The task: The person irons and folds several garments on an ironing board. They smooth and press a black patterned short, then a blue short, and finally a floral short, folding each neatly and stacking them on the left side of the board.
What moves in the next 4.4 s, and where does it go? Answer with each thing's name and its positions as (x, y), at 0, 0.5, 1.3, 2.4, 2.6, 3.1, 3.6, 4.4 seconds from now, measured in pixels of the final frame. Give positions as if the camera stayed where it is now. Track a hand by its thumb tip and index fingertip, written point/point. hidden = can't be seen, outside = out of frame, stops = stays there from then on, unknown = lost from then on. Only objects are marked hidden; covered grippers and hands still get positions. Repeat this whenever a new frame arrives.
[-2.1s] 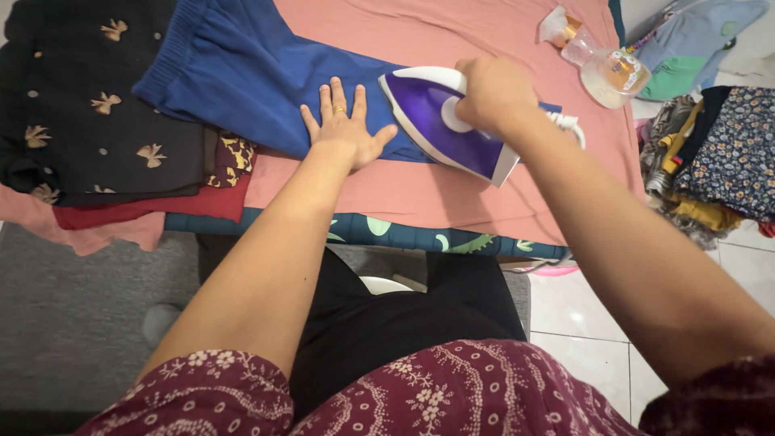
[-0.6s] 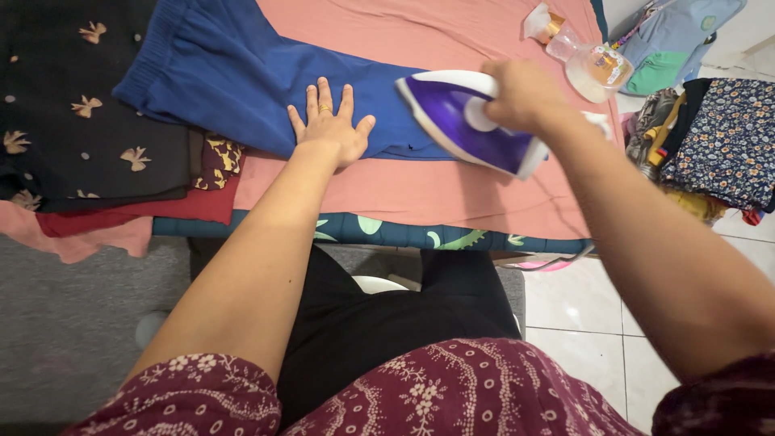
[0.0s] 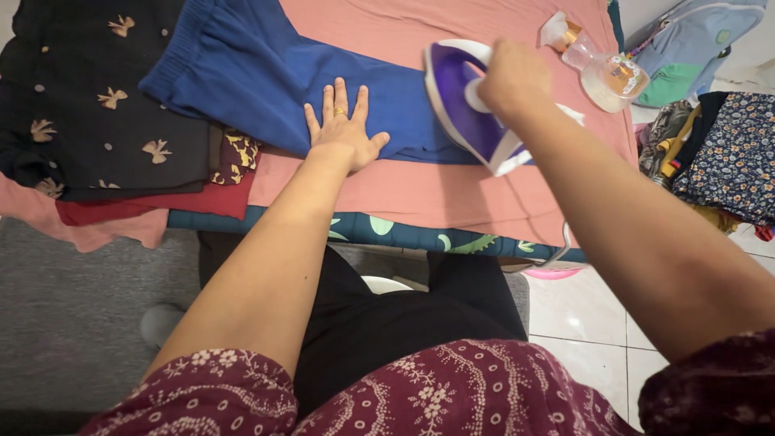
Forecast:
purple and white iron: (477, 105) (574, 139) (633, 173) stops
blue shorts: hidden hidden (320, 83) (320, 87) (319, 87) (294, 82) (292, 85) (323, 91)
right hand: (477, 75)/(499, 61) (584, 126)/(604, 106) (642, 162)/(671, 150) (530, 137)/(562, 138) (535, 129)/(555, 126) (446, 82)/(458, 65) (455, 119)/(468, 115) (464, 112)/(461, 105)

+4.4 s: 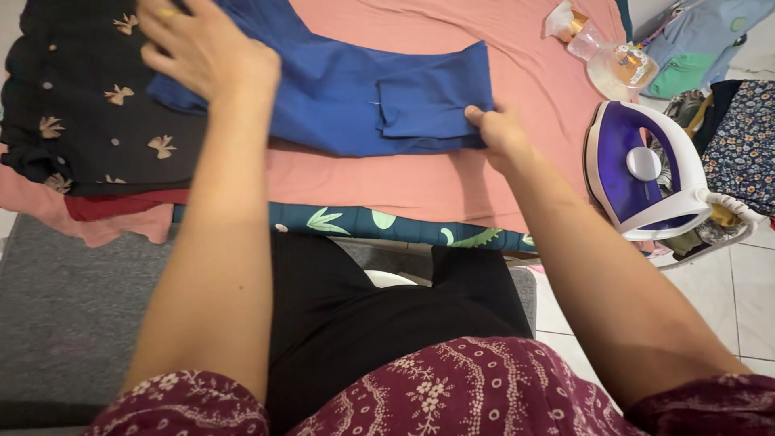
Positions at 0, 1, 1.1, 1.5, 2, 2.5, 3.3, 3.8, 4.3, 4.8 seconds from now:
purple and white iron: (644, 170) (644, 170) (644, 170) (644, 170) (644, 170) (644, 170) (635, 150) (540, 110) (531, 124) (505, 119)
blue shorts: (325, 87) (421, 102) (419, 103) (419, 109) (419, 106) (415, 101) (416, 100) (413, 100) (413, 101) (406, 98)
left hand: (245, 36)/outside (328, 111)/(312, 40) (335, 112)/(328, 48) (335, 109)/(315, 86) (326, 91)/(327, 65) (326, 87)/(310, 60) (391, 131)/(379, 92) (383, 131)/(373, 90) (378, 128)/(371, 92) (323, 131)/(286, 100)
right hand: (468, 107)/(465, 100) (555, 130)/(587, 107) (525, 122)/(549, 103) (471, 134)/(490, 119) (457, 129)/(479, 112) (505, 107)/(529, 81) (642, 139)/(659, 124) (552, 98)/(561, 77) (543, 116)/(536, 99) (520, 110)/(519, 91)

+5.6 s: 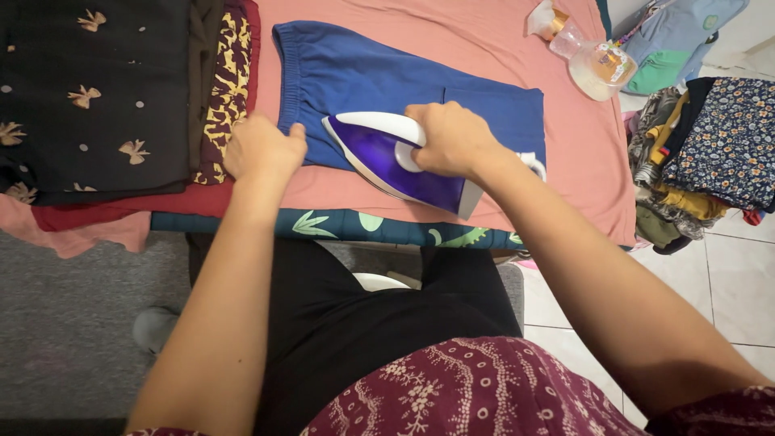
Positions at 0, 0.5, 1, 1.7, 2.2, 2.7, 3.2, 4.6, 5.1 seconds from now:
purple and white iron: (403, 161) (397, 123) (381, 98) (514, 124) (453, 91) (496, 124) (536, 136) (586, 142) (607, 164)
blue shorts: (397, 97) (396, 106) (398, 114) (401, 107) (401, 115) (401, 109) (407, 108) stops
left hand: (295, 131)/(264, 125) (298, 147)/(261, 118) (305, 152)/(265, 117) (310, 118)/(302, 84) (302, 118)/(304, 86) (304, 118)/(306, 84) (305, 119)/(307, 85) (301, 124)/(305, 86) (299, 122)/(299, 82)
right hand: (417, 152)/(411, 133) (390, 99)/(408, 87) (371, 69)/(386, 61) (522, 116)/(522, 95) (468, 76)/(461, 48) (510, 110)/(505, 90) (547, 116)/(557, 99) (603, 127)/(606, 127) (621, 151)/(626, 145)

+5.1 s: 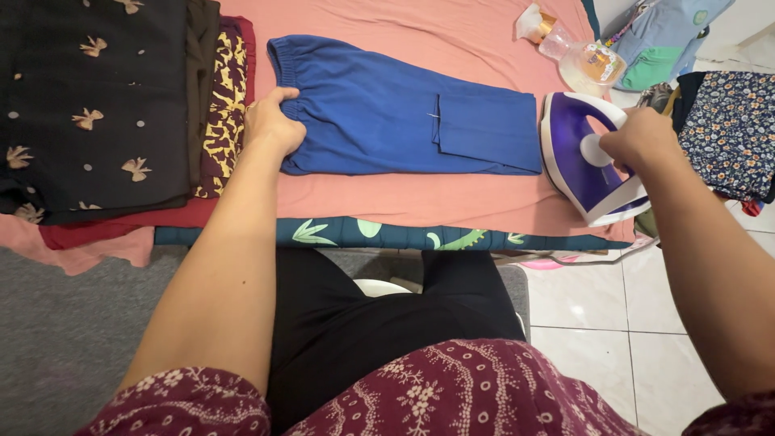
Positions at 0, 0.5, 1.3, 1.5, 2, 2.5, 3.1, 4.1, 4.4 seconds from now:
blue shorts: (397, 111) (396, 109) (379, 114) (399, 118) (404, 111) (423, 127) (429, 127) (458, 131) (430, 79)
left hand: (290, 131)/(288, 91) (295, 107)/(295, 111) (322, 50)/(326, 16) (405, 69)/(396, 22) (412, 126)/(422, 117) (355, 120)/(353, 109) (387, 130)/(366, 130) (387, 101)/(405, 110) (379, 91)/(384, 70)
right hand: (609, 144)/(613, 138) (494, 135)/(499, 106) (396, 134)/(377, 111) (441, 96)/(414, 85) (436, 112)/(444, 105) (473, 141)/(489, 130) (479, 157)/(501, 170) (514, 146)/(506, 143) (488, 103)/(487, 70)

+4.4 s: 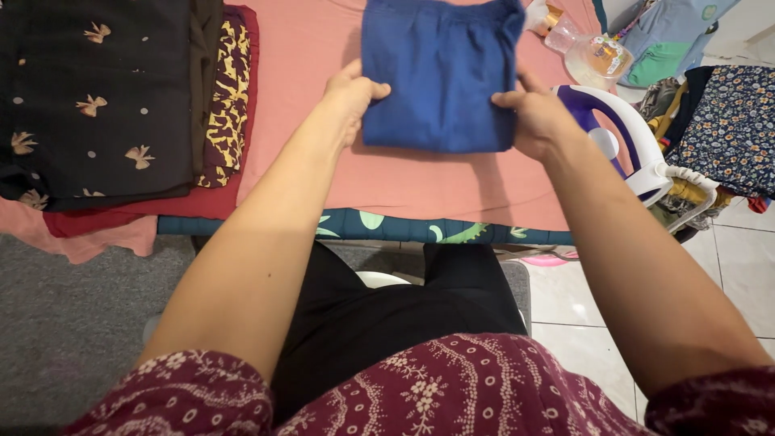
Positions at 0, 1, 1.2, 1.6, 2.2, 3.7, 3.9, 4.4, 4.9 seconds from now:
purple and white iron: (608, 148) (608, 148) (608, 148) (608, 148) (608, 148) (430, 137) (429, 119) (433, 139) (476, 148)
blue shorts: (440, 75) (432, 126) (433, 128) (435, 125) (434, 125) (423, 136) (423, 137) (424, 132) (426, 127)
left hand: (388, 87)/(393, 66) (392, 111)/(362, 74) (389, 101)/(366, 71) (411, 117)/(395, 58) (404, 126)/(384, 84) (368, 181)/(369, 189) (370, 179)/(374, 188) (368, 175)/(365, 181) (370, 174)/(363, 184)
right hand: (498, 100)/(497, 67) (478, 120)/(489, 100) (477, 113)/(487, 91) (475, 125)/(496, 82) (510, 117)/(531, 86) (450, 117)/(444, 98) (447, 98)/(442, 82) (452, 123)/(439, 109) (496, 132)/(494, 120)

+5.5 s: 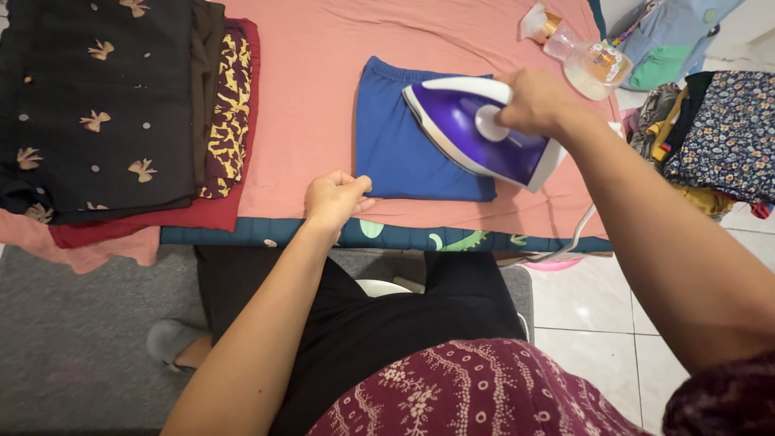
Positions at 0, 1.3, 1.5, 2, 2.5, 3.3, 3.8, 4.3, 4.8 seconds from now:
purple and white iron: (484, 128) (421, 119) (419, 138) (465, 186) (484, 160) (503, 197) (522, 178) (615, 144) (592, 131)
left hand: (368, 180)/(361, 189) (362, 179)/(359, 188) (339, 158)/(350, 176) (370, 133)/(371, 133) (405, 174)/(404, 129) stops
right hand: (501, 118)/(488, 99) (437, 104)/(425, 93) (435, 124)/(421, 112) (463, 152)/(478, 156) (501, 118)/(519, 112) (512, 174)/(524, 146) (523, 147)/(524, 132) (613, 132)/(615, 109) (554, 160)/(552, 122)

